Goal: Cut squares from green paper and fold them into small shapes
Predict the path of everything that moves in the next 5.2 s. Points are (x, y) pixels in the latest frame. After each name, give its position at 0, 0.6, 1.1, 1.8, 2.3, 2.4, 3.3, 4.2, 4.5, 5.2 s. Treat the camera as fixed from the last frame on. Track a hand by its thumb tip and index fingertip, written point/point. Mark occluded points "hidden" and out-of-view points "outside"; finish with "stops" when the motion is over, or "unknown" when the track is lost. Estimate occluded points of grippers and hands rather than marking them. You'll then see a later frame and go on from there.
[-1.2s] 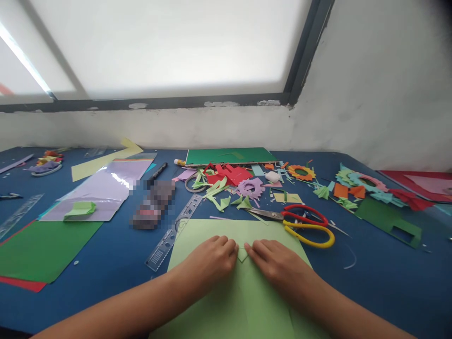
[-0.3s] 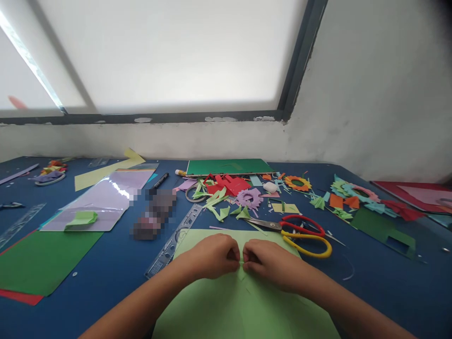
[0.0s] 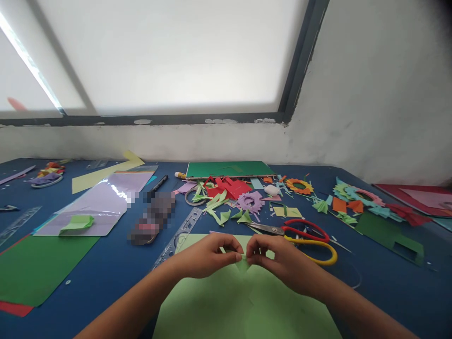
small folded light green paper shape: (243, 264) (256, 268) (249, 244) (248, 253) (249, 247) (250, 250) (245, 239) (255, 224) (247, 219) (247, 219)
small light green paper square: hidden hidden hidden hidden hidden hidden hidden hidden (254, 290) (252, 272)
left hand: (243, 257)/(245, 262) (260, 270)/(249, 257) (248, 248)/(252, 244) (252, 255)/(251, 262) (246, 249)/(250, 254) (247, 252)/(253, 255) (244, 239)/(243, 243) (265, 306)/(273, 286) (255, 306)/(270, 281) (245, 269)/(241, 250)
right hand: (251, 257)/(249, 259) (249, 264)/(254, 259) (250, 247)/(243, 246) (248, 251)/(255, 268) (247, 251)/(247, 260) (246, 249)/(250, 262) (249, 241)/(249, 257) (259, 218)/(264, 232) (255, 221)/(252, 218) (250, 258)/(263, 269)

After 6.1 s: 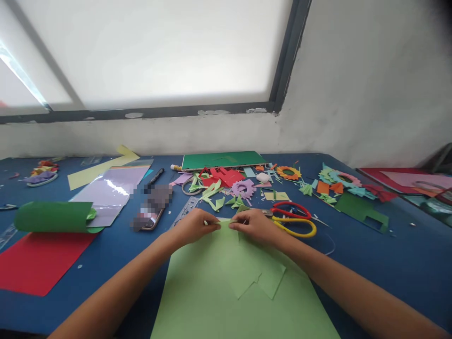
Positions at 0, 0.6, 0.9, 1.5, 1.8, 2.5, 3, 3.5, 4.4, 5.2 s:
small light green paper square: (227, 234) (222, 230) stops
left hand: (221, 226)/(219, 232) (208, 229)/(220, 234) (207, 231)/(221, 234) (210, 228)/(218, 231) (207, 228)/(218, 230) (207, 221)/(213, 222) (208, 226)/(218, 227) (209, 228)/(216, 229) (208, 229)/(216, 234) (201, 230)/(219, 229)
right hand: (231, 224)/(230, 229) (235, 234)/(225, 234) (235, 235)/(225, 236) (235, 230)/(226, 232) (235, 233)/(225, 233) (232, 224)/(225, 220) (233, 224)/(224, 226) (234, 226)/(224, 226) stops

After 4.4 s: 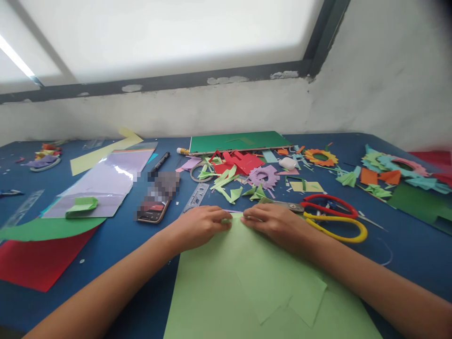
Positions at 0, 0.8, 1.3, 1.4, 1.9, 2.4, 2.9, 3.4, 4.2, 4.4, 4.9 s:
small light green paper square: (237, 224) (236, 225) (235, 222) (235, 222) (240, 217) (244, 219) (243, 219) (248, 237) (251, 234) (253, 240) (250, 216)
left hand: (221, 225)/(231, 230) (213, 225)/(234, 225) (214, 225)/(222, 223) (226, 225)/(228, 218) (244, 217)/(238, 221) (248, 215)/(240, 215) (244, 216)/(239, 213) (247, 237)/(253, 238) (247, 237)/(248, 241) (252, 243)/(251, 248) (243, 222)/(244, 225)
right hand: (249, 225)/(240, 222) (251, 225)/(239, 225) (255, 218)/(246, 218) (247, 222)/(240, 215) (245, 220)/(247, 223) (256, 216)/(250, 220) (263, 208)/(260, 201) (257, 236)/(255, 241) (262, 230)/(256, 233) (259, 238)/(256, 243) (272, 209)/(266, 215)

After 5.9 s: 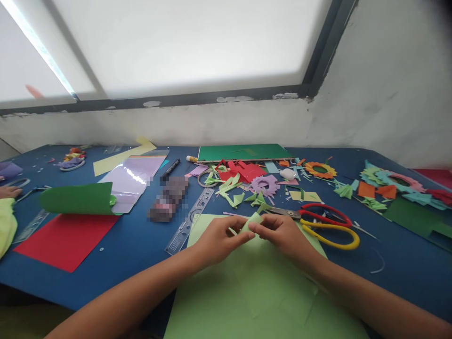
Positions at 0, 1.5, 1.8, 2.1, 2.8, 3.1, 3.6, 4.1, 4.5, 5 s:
small light green paper square: (251, 224) (248, 236) (246, 236) (244, 237) (244, 239) stops
left hand: (255, 235)/(253, 233) (237, 232)/(229, 244) (236, 226)/(231, 226) (235, 225)/(233, 229) (237, 232)/(236, 236) (238, 233)/(238, 236) (239, 233)/(238, 236) (243, 236)/(242, 234) (241, 239)/(244, 235) (242, 246)/(243, 238)
right hand: (248, 228)/(259, 237) (255, 229)/(265, 240) (254, 226)/(257, 233) (263, 231)/(255, 237) (250, 233)/(245, 232) (249, 234)/(243, 232) (249, 236)/(241, 232) (249, 237)/(241, 233) (250, 239)/(246, 242) (252, 229)/(244, 228)

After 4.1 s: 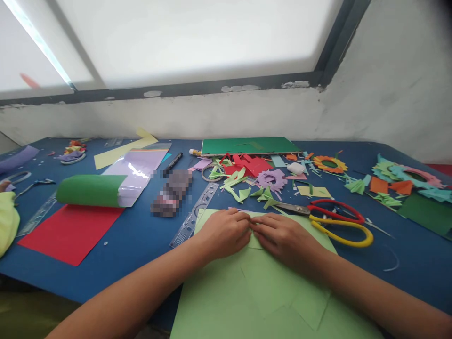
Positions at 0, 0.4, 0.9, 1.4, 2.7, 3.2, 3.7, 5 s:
left hand: (249, 231)/(248, 229) (248, 234)/(250, 230) (248, 241)/(249, 233) (244, 250)/(240, 238) (245, 230)/(249, 235) (245, 250)/(250, 242) (244, 246)/(250, 243) (247, 238)/(243, 243)
right hand: (256, 232)/(248, 229) (258, 235)/(252, 237) (258, 224)/(250, 223) (257, 228)/(249, 220) (255, 227)/(263, 234) (256, 228)/(273, 236) (256, 234)/(271, 232) (259, 236)/(260, 241)

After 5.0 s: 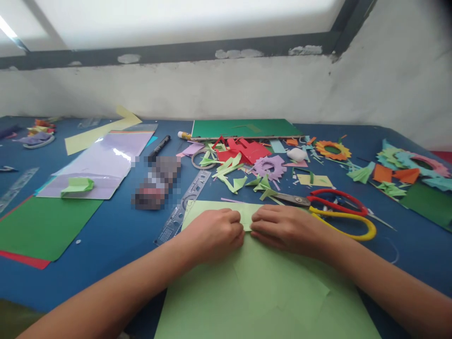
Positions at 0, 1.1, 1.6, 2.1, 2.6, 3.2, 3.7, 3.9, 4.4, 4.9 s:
small light green paper square: (247, 224) (247, 220) (244, 218) (247, 227) (245, 230) (245, 233) (246, 226) (244, 222) stops
left hand: (241, 233)/(235, 238) (233, 224)/(238, 226) (230, 226)/(238, 229) (231, 234)/(236, 239) (237, 228)/(241, 229) (238, 240)/(238, 232) (241, 228)/(235, 226) (244, 230)/(236, 219) (245, 237)/(239, 222) (235, 228)/(242, 225)
right hand: (254, 232)/(254, 236) (248, 224)/(261, 222) (257, 227)/(249, 227) (254, 228)/(252, 231) (252, 232)/(254, 236) (252, 235)/(256, 237) (253, 223)/(257, 230) (253, 223)/(257, 231) (254, 220)/(254, 226) (258, 219)/(253, 225)

